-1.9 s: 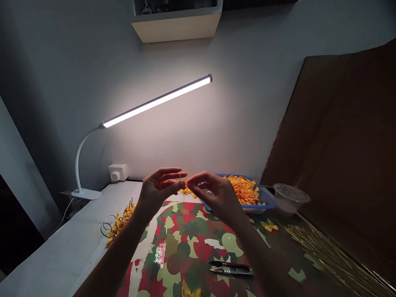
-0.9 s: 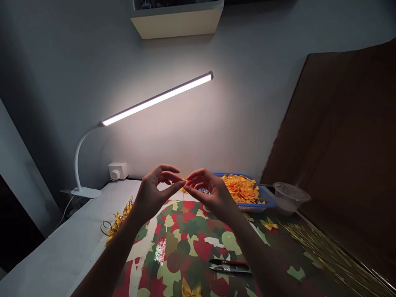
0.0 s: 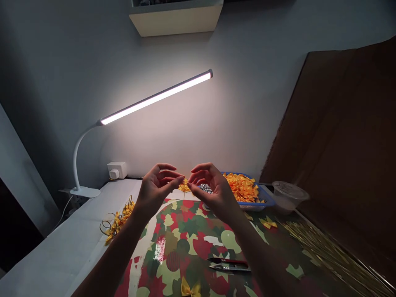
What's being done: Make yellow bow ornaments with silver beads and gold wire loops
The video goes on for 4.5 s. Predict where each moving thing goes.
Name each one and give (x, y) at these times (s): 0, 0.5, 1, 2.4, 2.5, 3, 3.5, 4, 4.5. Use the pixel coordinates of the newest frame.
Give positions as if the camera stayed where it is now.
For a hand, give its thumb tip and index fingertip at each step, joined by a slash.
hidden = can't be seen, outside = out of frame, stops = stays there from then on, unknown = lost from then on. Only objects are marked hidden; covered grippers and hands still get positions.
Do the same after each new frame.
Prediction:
thin gold cord: (185, 184) (184, 189) (178, 188) (179, 191) (179, 190) (180, 192) (182, 192) (177, 188) (179, 186)
left hand: (186, 178)/(175, 172) (184, 175)/(174, 172) (181, 171)/(171, 169) (179, 174)/(170, 168) stops
right hand: (189, 184)/(194, 175) (184, 189)/(190, 176) (181, 199)/(183, 194) (185, 193)/(186, 197) (186, 189)/(186, 197) (187, 194)/(192, 201) (190, 195)/(196, 200) (186, 199)/(186, 198) (182, 187)/(183, 191)

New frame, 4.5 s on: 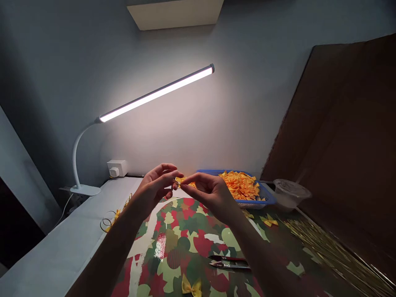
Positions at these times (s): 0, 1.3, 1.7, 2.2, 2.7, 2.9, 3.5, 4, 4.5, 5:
thin gold cord: (179, 184) (184, 183) (184, 182) (189, 182) (186, 187) (187, 187) (184, 187) (184, 189) (185, 186) (187, 188)
left hand: (179, 171)/(175, 171) (175, 182)/(179, 185) (175, 181)/(178, 184) (179, 179)/(181, 168) (183, 185)/(178, 176) (180, 183)/(175, 175) (182, 185)/(177, 177) (185, 186)/(178, 180) (180, 182)/(177, 180) (188, 189)/(185, 193)
right hand: (182, 185)/(183, 189) (191, 185)/(189, 188) (191, 183)/(191, 187) (192, 183)/(192, 187) (190, 189)/(192, 194) (192, 188)/(194, 194) (192, 203)/(192, 200) (185, 193)/(185, 190) (187, 187)/(189, 191) (188, 187)/(191, 190)

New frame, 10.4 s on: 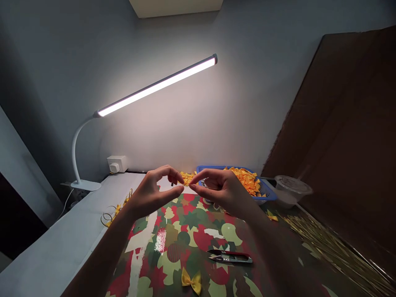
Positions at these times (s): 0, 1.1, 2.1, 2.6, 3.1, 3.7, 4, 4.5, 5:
thin gold cord: (188, 186) (188, 186) (188, 193) (193, 265) (196, 280) outside outside outside outside
left hand: (183, 186)/(181, 186) (188, 186)/(184, 188) (188, 194)/(182, 194) (189, 266)/(184, 266) (194, 276)/(189, 277) (194, 293)/outside outside outside outside
right hand: (190, 185)/(192, 191) (187, 187)/(190, 191) (188, 214)/(187, 205) (191, 274)/(189, 272) (198, 282)/outside outside outside outside outside

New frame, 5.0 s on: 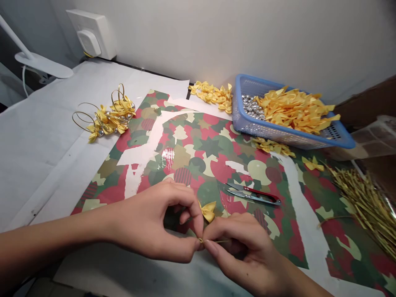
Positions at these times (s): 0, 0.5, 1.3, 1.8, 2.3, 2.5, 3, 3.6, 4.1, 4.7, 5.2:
thin gold cord: (203, 241) (204, 241) (206, 239) (205, 238) (206, 236) (207, 236) (207, 235) (209, 231) (214, 235) (216, 232) (218, 231)
left hand: (195, 246)/(197, 243) (191, 244)/(196, 241) (194, 240)/(202, 231) (192, 235)/(195, 231) (190, 233)/(191, 229) (189, 231)/(192, 228) (189, 231)/(191, 228) (184, 228)/(189, 224) (199, 233)/(203, 231) (191, 234)/(193, 234) (203, 238)/(205, 228)
right hand: (204, 241)/(210, 261) (207, 240)/(211, 260) (210, 238)/(213, 257) (211, 236)/(217, 257) (211, 238)/(217, 257) (211, 236)/(217, 256) (212, 236)/(213, 253) (214, 231)/(217, 251) (214, 234)/(216, 253) (221, 226)/(221, 247) (223, 226)/(222, 245)

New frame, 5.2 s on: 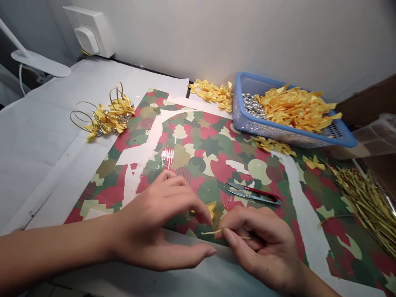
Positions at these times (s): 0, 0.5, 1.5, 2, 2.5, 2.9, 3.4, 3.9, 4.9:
thin gold cord: (218, 232) (217, 239) (228, 281) (255, 271) (290, 205) (267, 187) (261, 194) (239, 221) (223, 218)
yellow ribbon bow: (207, 210) (207, 210) (207, 210) (207, 210) (207, 210) (200, 205) (204, 205) (202, 236) (201, 240)
left hand: (203, 239)/(205, 228) (195, 231)/(198, 240) (164, 286)/(172, 288) (167, 234)/(163, 227) (189, 204)/(191, 200) (190, 205)/(199, 203) (194, 204)/(200, 200) (192, 227)/(193, 235) (197, 226)/(194, 235)
right hand: (223, 226)/(222, 246) (224, 242)/(229, 269) (235, 286)/outside outside outside/(385, 166) (290, 168)/(282, 161) (259, 183)/(257, 184) (219, 228)/(226, 237) (206, 235)/(208, 247)

